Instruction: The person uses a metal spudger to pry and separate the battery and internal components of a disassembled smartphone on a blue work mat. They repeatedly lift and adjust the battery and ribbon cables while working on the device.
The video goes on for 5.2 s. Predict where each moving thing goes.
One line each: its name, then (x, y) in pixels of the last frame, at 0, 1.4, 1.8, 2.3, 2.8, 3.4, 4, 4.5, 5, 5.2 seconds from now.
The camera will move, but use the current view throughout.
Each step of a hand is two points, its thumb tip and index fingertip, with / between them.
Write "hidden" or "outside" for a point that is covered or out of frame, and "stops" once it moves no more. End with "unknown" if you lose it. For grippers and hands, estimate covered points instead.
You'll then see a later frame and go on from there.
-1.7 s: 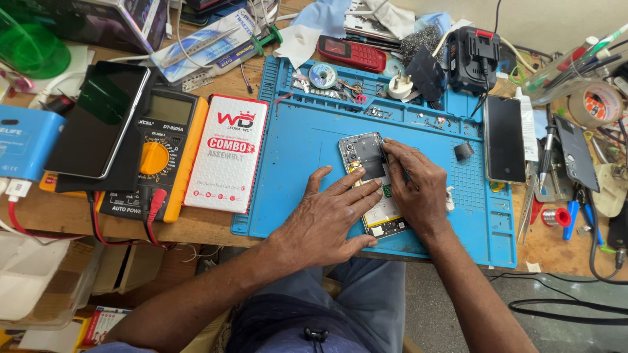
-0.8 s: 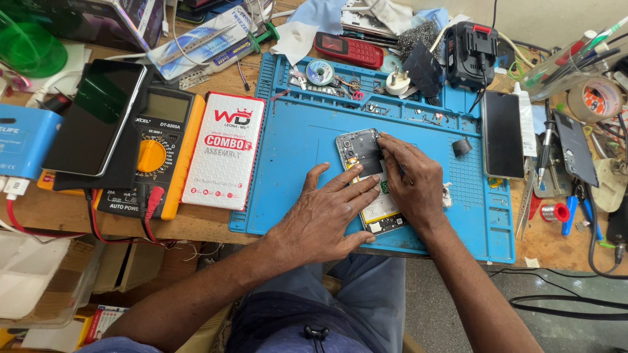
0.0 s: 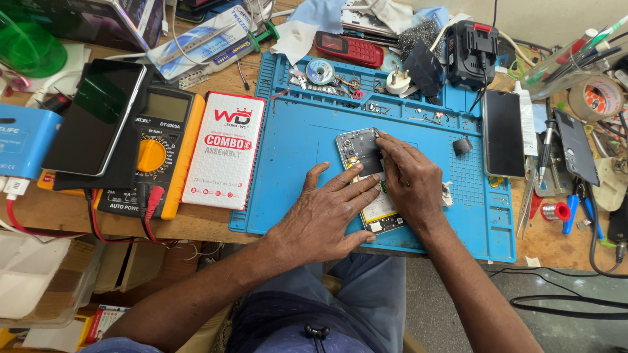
thin metal spudger: (395, 164) (448, 161) (447, 161) (416, 174) (406, 173) (396, 205) (411, 176) (374, 177) (367, 173) (368, 174)
left hand: (372, 240)/(373, 190) (383, 129)/(381, 127) (387, 130)/(380, 125) (375, 151)/(367, 148) (360, 166)/(346, 159) (332, 152)/(344, 120) (330, 197)/(339, 155) (334, 200)/(338, 154) stops
right hand: (384, 153)/(380, 140) (440, 146)/(439, 132) (438, 147)/(438, 132) (393, 169)/(386, 153) (390, 172)/(380, 160) (379, 215)/(394, 180) (400, 170)/(389, 148) (360, 166)/(357, 148) (354, 166)/(353, 148) (353, 166)/(352, 149)

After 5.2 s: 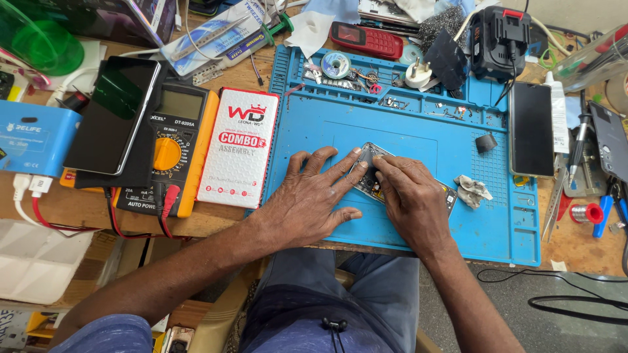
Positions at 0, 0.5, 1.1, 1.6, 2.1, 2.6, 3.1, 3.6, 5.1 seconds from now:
opened smartphone with exposed battery: (400, 182) (401, 183) (401, 183) (402, 184) (402, 184) (401, 184) (401, 184) (401, 184) (416, 197)
thin metal spudger: (392, 186) hidden hidden hidden hidden hidden hidden hidden (485, 207)
left hand: (357, 217)/(361, 163) (357, 217)/(360, 165) (357, 218)/(360, 164) (358, 217)/(362, 163) (358, 218)/(361, 164) (357, 218)/(360, 164) (357, 218)/(361, 164) (357, 217)/(360, 164) (365, 124)/(366, 119)
right hand: (377, 177)/(376, 159) (374, 182)/(372, 163) (378, 178)/(377, 159) (379, 179)/(376, 161) (378, 179)/(378, 160) (377, 178)/(376, 159) (380, 176)/(378, 159) (383, 174)/(380, 157) (475, 200)/(474, 183)

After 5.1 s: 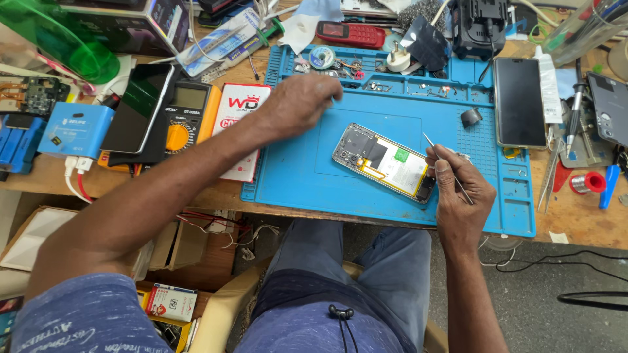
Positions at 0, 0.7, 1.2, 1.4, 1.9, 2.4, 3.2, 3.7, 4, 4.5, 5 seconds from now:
opened smartphone with exposed battery: (385, 163) (385, 163) (385, 163) (385, 163) (380, 166) (359, 157) (354, 153) stops
thin metal spudger: (449, 169) (449, 172) (447, 172) (444, 173) (488, 202) (455, 214) (417, 214) (413, 216) (421, 213) (418, 212) (415, 209)
left hand: (334, 103)/(335, 99) (363, 120)/(354, 120) (348, 124)/(344, 123) (347, 122)/(342, 122) (347, 161)/(368, 118) (353, 186)/(366, 138) (366, 179)/(394, 169) stops
right hand: (439, 163)/(438, 147) (439, 163)/(438, 150) (436, 164)/(435, 151) (433, 164)/(431, 152) (478, 184)/(484, 173) (439, 201)/(441, 189) (406, 199)/(405, 185) (405, 202)/(404, 187) (410, 198)/(411, 184) (407, 198)/(407, 185) (406, 194)/(406, 181)

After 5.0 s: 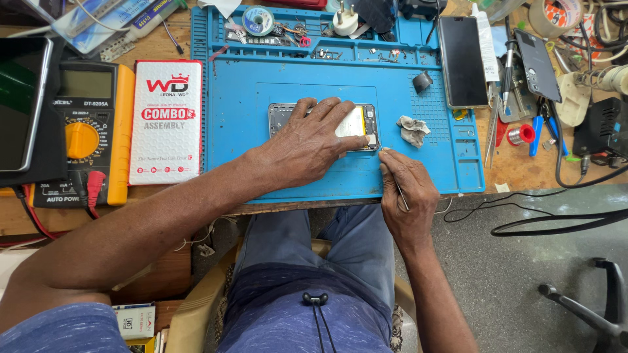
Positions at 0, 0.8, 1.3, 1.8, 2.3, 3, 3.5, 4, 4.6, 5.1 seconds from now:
thin metal spudger: (394, 178) (396, 178) (394, 176) (401, 171) (397, 178) (397, 179) (392, 177) (416, 203) (408, 181) (434, 177)
left hand: (343, 152)/(367, 143) (342, 151)/(367, 141) (341, 150)/(366, 142) (342, 151)/(367, 143) (342, 150)/(367, 143) (340, 148)/(368, 143) (342, 150)/(367, 142) (360, 189)/(364, 171) (355, 172)/(366, 124) (350, 165)/(359, 127)
right hand: (384, 165)/(383, 153) (383, 165)/(382, 152) (380, 163)/(379, 150) (387, 159)/(388, 144) (384, 164)/(382, 152) (384, 165)/(382, 153) (380, 164)/(379, 152) (393, 191)/(387, 181) (407, 183)/(429, 139) (432, 233)/(423, 144)

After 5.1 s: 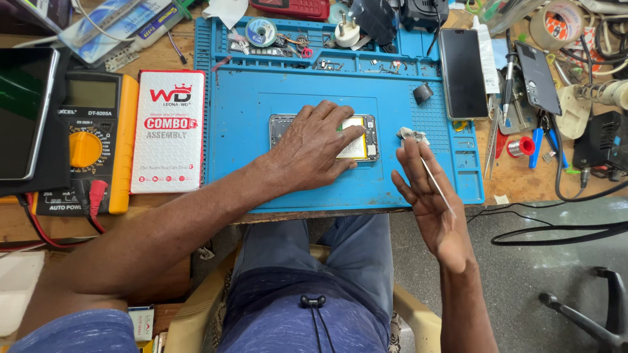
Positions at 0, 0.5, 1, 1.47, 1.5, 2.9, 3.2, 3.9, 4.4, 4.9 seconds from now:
thin metal spudger: (435, 183) (400, 183) (390, 185) (386, 176) (387, 180) (387, 178) (386, 181) (385, 175) stops
right hand: (432, 239)/(424, 150) (387, 177)/(388, 160) (378, 174)/(378, 158) (378, 171)/(378, 153) (377, 170)/(378, 153) (386, 176)/(374, 154) (386, 175)/(375, 154) stops

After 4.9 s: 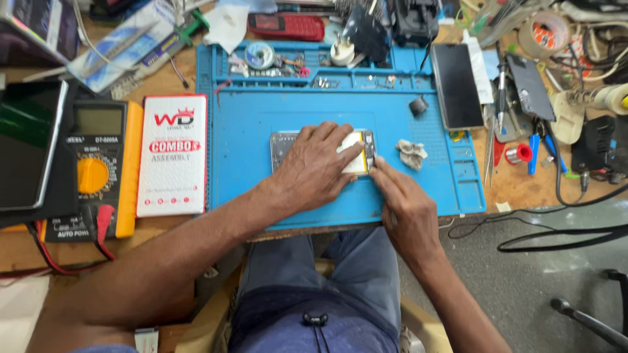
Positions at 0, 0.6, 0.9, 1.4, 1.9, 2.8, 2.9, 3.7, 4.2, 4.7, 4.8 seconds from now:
thin metal spudger: (385, 194) (385, 194) (386, 185) (386, 186) (386, 187) (383, 171) (383, 184) (386, 167) (438, 175) (394, 197) (391, 198)
left hand: (352, 182)/(360, 146) (351, 181)/(360, 145) (350, 181)/(360, 146) (349, 181)/(358, 146) (350, 184)/(358, 147) (352, 183)/(360, 148) (350, 181)/(358, 145) (350, 186)/(359, 149) (395, 159)/(386, 160) (350, 227)/(362, 186) (342, 192)/(346, 138)
right hand: (388, 195)/(374, 167) (388, 188)/(374, 163) (391, 188)/(374, 163) (389, 182)/(373, 160) (387, 182)/(371, 159) (383, 173)/(370, 154) (385, 171)/(369, 149) (383, 162)/(374, 143) (425, 170)/(417, 158) (390, 189)/(380, 172) (388, 189)/(374, 172)

